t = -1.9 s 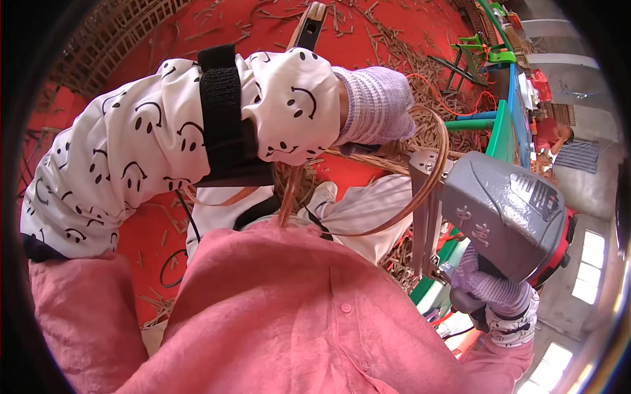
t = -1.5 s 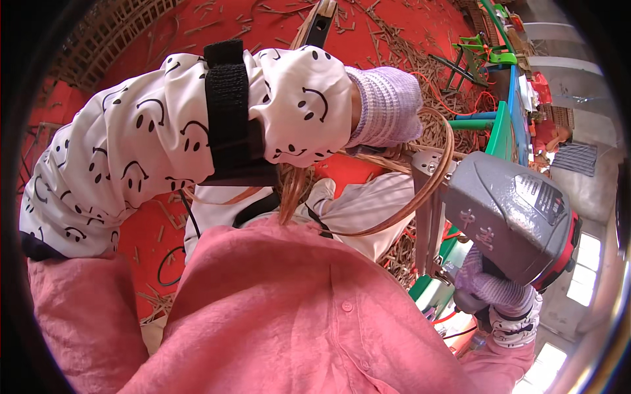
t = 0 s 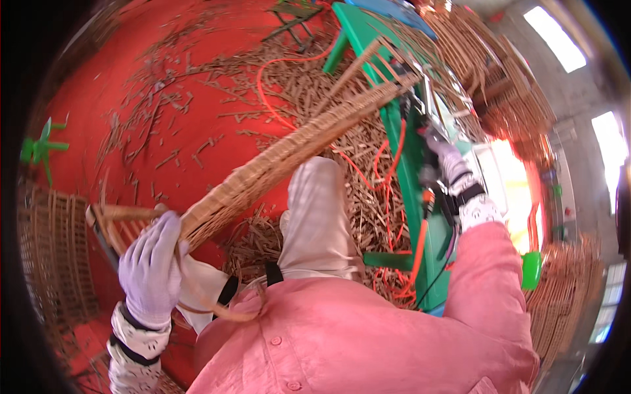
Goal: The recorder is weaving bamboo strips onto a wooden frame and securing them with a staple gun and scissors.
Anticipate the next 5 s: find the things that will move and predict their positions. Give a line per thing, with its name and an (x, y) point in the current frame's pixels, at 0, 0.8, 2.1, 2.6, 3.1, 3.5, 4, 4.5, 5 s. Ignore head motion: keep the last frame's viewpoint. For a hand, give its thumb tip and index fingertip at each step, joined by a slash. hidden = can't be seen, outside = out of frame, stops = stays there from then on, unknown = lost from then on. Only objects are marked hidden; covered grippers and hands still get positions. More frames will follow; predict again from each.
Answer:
woven bamboo frame: (281, 163) (219, 195) (175, 233) (231, 176) (295, 159) (263, 150) (265, 156) (243, 164) (230, 161)
pink-handled scissors: hidden hidden (203, 183) (236, 277) (466, 207) (458, 200) stops
metal awl with red ribbon: hidden hidden hidden hidden (484, 247) (473, 239) (462, 232) (446, 204) (362, 101)
long bamboo strip: (202, 295) (151, 266) (109, 246) (320, 136) hidden hidden hidden hidden hidden
left hand: (176, 244)/(172, 221) (150, 202)/(156, 197) (124, 189)/(139, 179) (235, 278)/(228, 267) (147, 208)/(152, 212) (127, 197)/(130, 207) (154, 203)/(153, 204) (169, 232)/(155, 217) (162, 212)/(149, 207)
right hand: (432, 144)/(433, 145) (468, 209)/(468, 206) (224, 188)/(211, 160) (273, 311)/(218, 247) (470, 187)/(461, 193) (488, 218)/(488, 221) (486, 220)/(485, 218) (501, 230)/(502, 222) (357, 113)/(345, 112)

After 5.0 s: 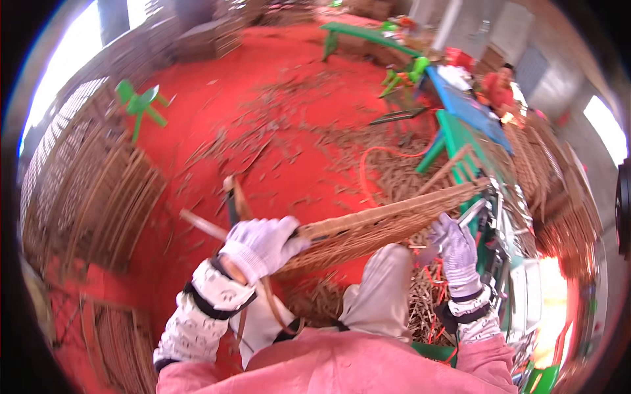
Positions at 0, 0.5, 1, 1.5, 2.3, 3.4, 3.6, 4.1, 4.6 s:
woven bamboo frame: (370, 231) (342, 192) (366, 186) (371, 186) (375, 179) (372, 156) (380, 147) (384, 160) (373, 190)
metal awl with red ribbon: (465, 217) (395, 163) (342, 263) (339, 243) (373, 241) (386, 236) (384, 228) (399, 249) (408, 238)
left hand: (298, 245)/(283, 236) (289, 228)/(279, 214) (330, 236)/(322, 222) (336, 241)/(325, 227) (356, 246)/(344, 233) (376, 222)/(368, 209) (367, 218)/(367, 205) (370, 226)/(365, 215) (387, 255)/(365, 257)
right hand: (453, 222)/(444, 219) (384, 169)/(376, 172) (341, 265)/(338, 279) (334, 247)/(326, 251) (367, 248)/(369, 258) (381, 242)/(382, 243) (373, 232)/(372, 247) (415, 276)/(401, 248) (438, 263)/(423, 241)

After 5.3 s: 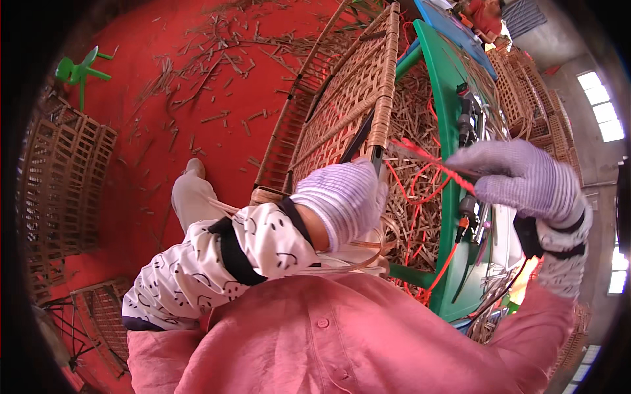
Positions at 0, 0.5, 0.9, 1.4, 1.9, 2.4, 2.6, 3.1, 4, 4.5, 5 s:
woven bamboo frame: (345, 108) (369, 100) (369, 101) (366, 80) (364, 81) (358, 79) (368, 77) (384, 105) (303, 119) (311, 127) (311, 144)
metal awl with red ribbon: (434, 161) (412, 132) (391, 125) (390, 121) (503, 218) (491, 296) stops
left hand: (385, 188)/(365, 184) (347, 137)/(347, 147) (351, 141)/(348, 141) (346, 136)/(327, 142) (324, 147)/(308, 145) (329, 172)/(298, 140) (322, 184)/(297, 151) (316, 205)/(300, 168) (170, 136)/(171, 122) (179, 132)/(177, 101) unknown
right hand: (477, 185)/(456, 158) (383, 160)/(371, 150) (365, 154)/(356, 147) (370, 143)/(348, 148) (476, 217)/(490, 210) (478, 261)/(490, 261) (480, 209)/(496, 200) (381, 133)/(386, 92) (317, 102)/(330, 81) (332, 115)/(344, 100) (336, 142)/(349, 125)

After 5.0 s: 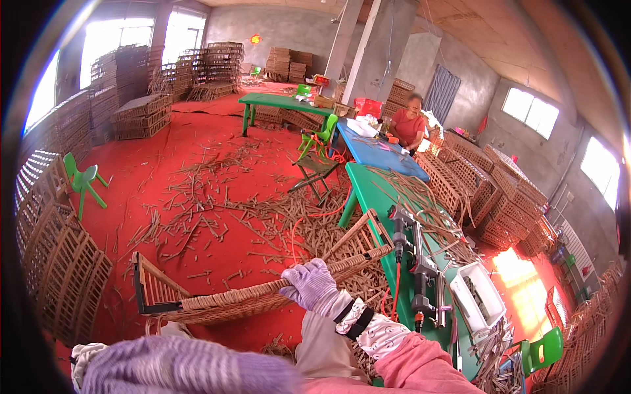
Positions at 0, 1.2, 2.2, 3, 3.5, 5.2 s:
woven bamboo frame: (261, 295) (264, 300) (266, 306) (260, 278) (252, 279) (261, 294)
right hand: (278, 291)/(286, 277) (286, 312)/(290, 294) (300, 323)/(309, 304) (280, 269)/(287, 242) (280, 261)/(285, 234) unknown

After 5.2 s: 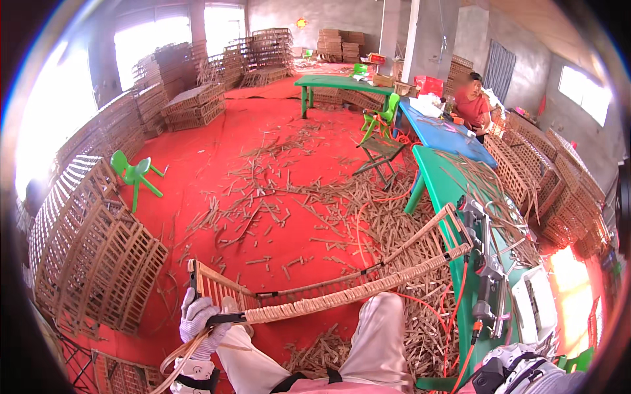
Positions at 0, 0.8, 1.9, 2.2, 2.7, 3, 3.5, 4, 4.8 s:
woven bamboo frame: (330, 294) (352, 292) (309, 296) (285, 310) (326, 295) (335, 292) (295, 305) (281, 318) (297, 309)
bamboo wrapping strip: hidden hidden (150, 293) (154, 282) (189, 334) (212, 258) (286, 241) (289, 246) (270, 247)
left hand: (232, 324)/(217, 313) (244, 319)/(228, 313) (229, 310)/(227, 288) (219, 323)/(220, 303) (229, 327)/(223, 314) (227, 322)/(223, 311) (168, 221)/(174, 249) (237, 345)/(239, 340) (275, 295)/(251, 287)

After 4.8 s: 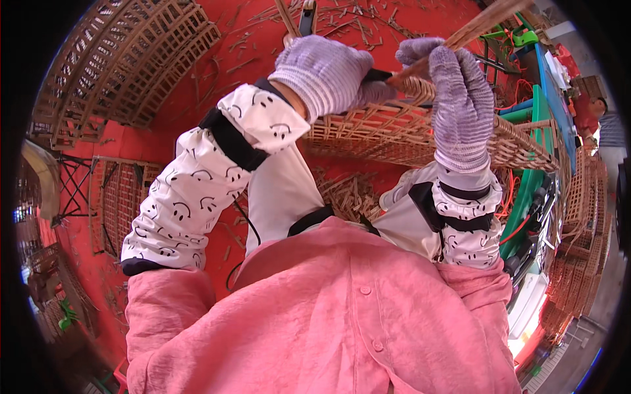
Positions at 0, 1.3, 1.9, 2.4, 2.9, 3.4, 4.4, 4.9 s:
woven bamboo frame: (404, 128) (437, 145) (438, 156) (395, 166) (394, 166) (390, 162) (401, 136) (421, 143)
bamboo wrapping strip: (468, 32) (449, 30) (223, 141) (199, 103) (371, 97) (339, 75) (276, 46) (276, 46)
left hand: (389, 95)/(349, 72) (366, 165)/(347, 159) (376, 189)/(363, 164) (374, 181)/(349, 159) (361, 184)/(353, 158) (353, 171)/(363, 145) (351, 160)/(341, 145) (399, 153)/(381, 142)
right hand: (434, 52)/(416, 46) (424, 166)/(394, 196) (366, 216)/(393, 238) (390, 101)/(433, 188) (344, 44)/(363, 63) (327, 84)/(340, 99) (372, 102)/(370, 86) (371, 107)/(367, 73)

